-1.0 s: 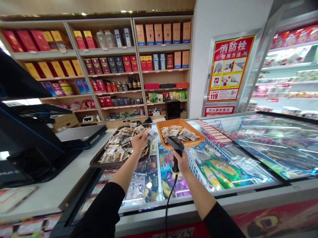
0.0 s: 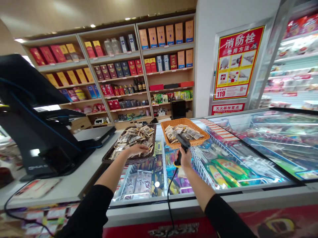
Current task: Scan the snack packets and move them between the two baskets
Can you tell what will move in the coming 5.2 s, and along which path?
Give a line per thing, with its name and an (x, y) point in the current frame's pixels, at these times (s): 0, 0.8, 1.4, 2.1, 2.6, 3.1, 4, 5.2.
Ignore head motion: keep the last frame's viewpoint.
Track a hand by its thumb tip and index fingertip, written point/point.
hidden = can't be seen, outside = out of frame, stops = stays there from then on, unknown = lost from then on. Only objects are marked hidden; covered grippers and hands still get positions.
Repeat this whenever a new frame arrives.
black and yellow barcode scanner: (182, 145) (178, 147) (173, 150) (192, 144) (187, 144) (177, 149) (175, 151) (179, 146)
small clear snack packet: hidden (155, 131) (158, 137) (179, 130) hidden hidden hidden hidden
small clear snack packet: hidden hidden hidden hidden hidden hidden (142, 136) (157, 133)
left hand: (147, 153)/(149, 150) (158, 132)/(155, 132) (160, 136)/(158, 135) (177, 133)/(176, 129) (159, 135)/(159, 129) (149, 143)/(151, 141) (145, 135)/(142, 134) (161, 135)/(158, 135)
right hand: (180, 146)/(179, 149) (174, 149)/(175, 155) (169, 153)/(171, 156) (192, 143)/(189, 147) (184, 145)/(184, 147) (174, 151)/(175, 152) (171, 152)/(172, 154) (177, 147)/(177, 151)

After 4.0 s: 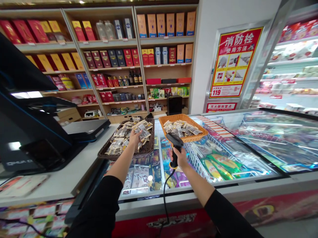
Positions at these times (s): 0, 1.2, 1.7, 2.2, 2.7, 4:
black and yellow barcode scanner: (176, 146) (180, 141) (196, 139) (186, 143) (176, 146) (174, 144)
small clear snack packet: (141, 131) (156, 128) (178, 129) hidden hidden hidden
small clear snack packet: hidden hidden hidden hidden (136, 134) (155, 132)
left hand: (143, 130)/(141, 129) (160, 130)/(157, 130) (178, 131)/(179, 130) (171, 128)/(171, 127) (141, 147)/(138, 141) (155, 129)/(154, 128)
right hand: (172, 147)/(172, 149) (177, 143)/(177, 146) (197, 139)/(190, 143) unknown

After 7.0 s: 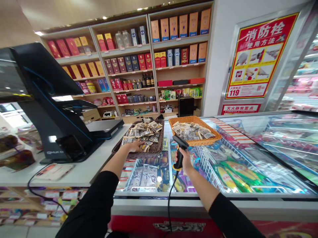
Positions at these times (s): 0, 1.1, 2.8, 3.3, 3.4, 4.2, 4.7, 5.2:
black and yellow barcode scanner: (180, 147) (178, 146) (204, 141) (203, 143) (202, 141) (191, 143) (177, 146) (176, 146)
small clear snack packet: hidden (153, 126) (188, 128) hidden hidden hidden hidden hidden
small clear snack packet: hidden hidden hidden hidden hidden (144, 135) (160, 131) (159, 133)
left hand: (143, 153)/(146, 142) (156, 126)/(156, 126) (189, 130)/(188, 127) (188, 130)/(185, 132) (186, 137)/(183, 142) (148, 148)/(142, 138) (161, 129)/(160, 130) (160, 131)/(160, 131)
right hand: (179, 148)/(178, 149) (175, 149)/(174, 150) (203, 140)/(198, 143) (201, 140)/(199, 143) (200, 140)/(198, 144) (188, 143)/(188, 145) (174, 150)/(174, 151) (172, 152)/(176, 156)

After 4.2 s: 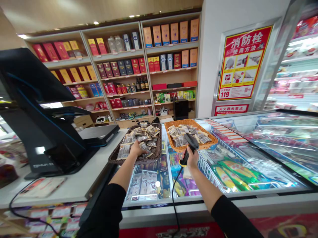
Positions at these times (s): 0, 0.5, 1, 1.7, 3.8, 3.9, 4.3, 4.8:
black and yellow barcode scanner: (190, 145) (177, 149) (175, 150) (212, 142) (182, 150) stops
small clear snack packet: (142, 139) (158, 135) (158, 137) (190, 135) hidden hidden hidden hidden
small clear snack packet: hidden hidden hidden hidden (152, 141) (152, 141) (153, 138) (162, 136)
left hand: (147, 153)/(140, 143) (159, 133)/(158, 134) (159, 135)/(158, 135) (189, 139)/(196, 135) (152, 142)/(150, 140) (151, 143)/(150, 142) (154, 138)/(152, 138) (163, 136)/(161, 137)
right hand: (187, 146)/(187, 148) (174, 154)/(174, 155) (172, 156)/(176, 159) (212, 142)/(207, 144) (182, 151)/(178, 152) (182, 151)/(178, 152) (182, 151)/(179, 153) (180, 156)/(180, 158)

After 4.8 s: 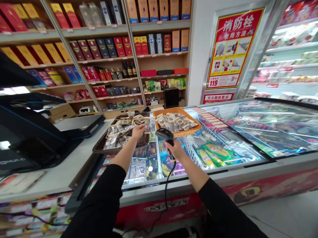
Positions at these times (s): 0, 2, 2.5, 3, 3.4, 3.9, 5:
black and yellow barcode scanner: (167, 139) (170, 137) (165, 141) (173, 136) (167, 137) (185, 132) (166, 138)
small clear snack packet: hidden hidden (131, 135) (152, 124) (152, 124) hidden hidden
left hand: (149, 126)/(148, 127) (134, 138)/(134, 137) (134, 140)/(131, 137) (152, 124)/(151, 124) (152, 125)/(151, 124) unknown
right hand: (165, 143)/(165, 145) (168, 140)/(167, 140) (164, 143)/(162, 143) (170, 139)/(171, 143) (165, 142)/(168, 147) (184, 132)/(181, 136) (166, 140)/(163, 141)

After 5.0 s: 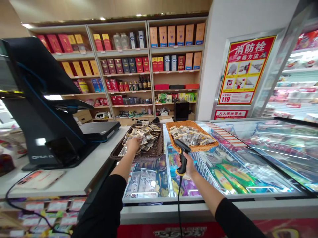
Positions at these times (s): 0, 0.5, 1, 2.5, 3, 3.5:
black and yellow barcode scanner: (182, 151) (183, 151) (182, 150) (202, 147) (188, 147) (187, 150)
small clear snack packet: (141, 139) (146, 140) (148, 131) (184, 136) hidden hidden
left hand: (142, 140)/(142, 139) (148, 145)/(145, 144) (146, 129)/(146, 130) (187, 136)/(184, 135) (150, 138)/(146, 134) (157, 144)/(153, 139)
right hand: (183, 152)/(179, 153) (183, 152)/(179, 153) (181, 151)/(180, 155) (201, 146)/(198, 148) (187, 147)/(186, 150) (185, 150)/(185, 153)

